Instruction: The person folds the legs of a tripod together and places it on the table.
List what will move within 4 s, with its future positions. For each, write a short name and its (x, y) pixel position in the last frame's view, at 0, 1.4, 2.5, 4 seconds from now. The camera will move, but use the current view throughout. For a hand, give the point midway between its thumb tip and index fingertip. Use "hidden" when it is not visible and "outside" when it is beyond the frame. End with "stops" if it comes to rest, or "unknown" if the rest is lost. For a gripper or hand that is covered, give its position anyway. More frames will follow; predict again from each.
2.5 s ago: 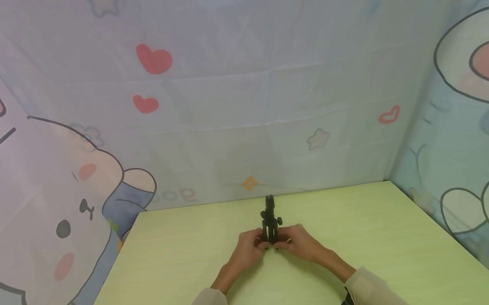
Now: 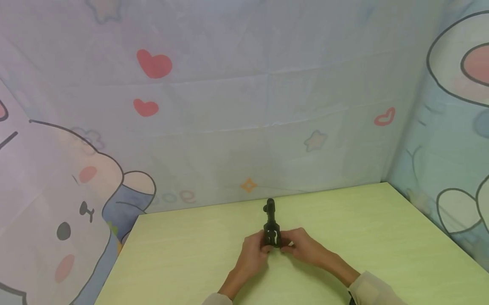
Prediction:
left hand: (268, 238) (268, 239) (271, 242) (273, 206)

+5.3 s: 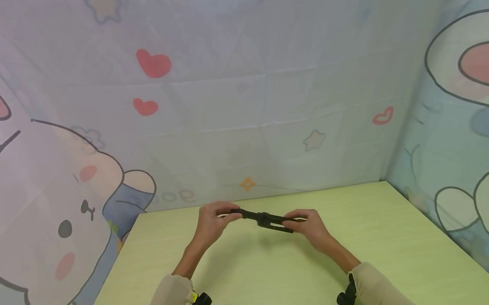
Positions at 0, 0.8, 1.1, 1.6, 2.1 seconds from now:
black mini tripod: (264, 219) (264, 232) (266, 237) stops
left hand: (240, 209) (241, 231) (243, 235) stops
right hand: (280, 217) (283, 224) (284, 228) (285, 232) (285, 232)

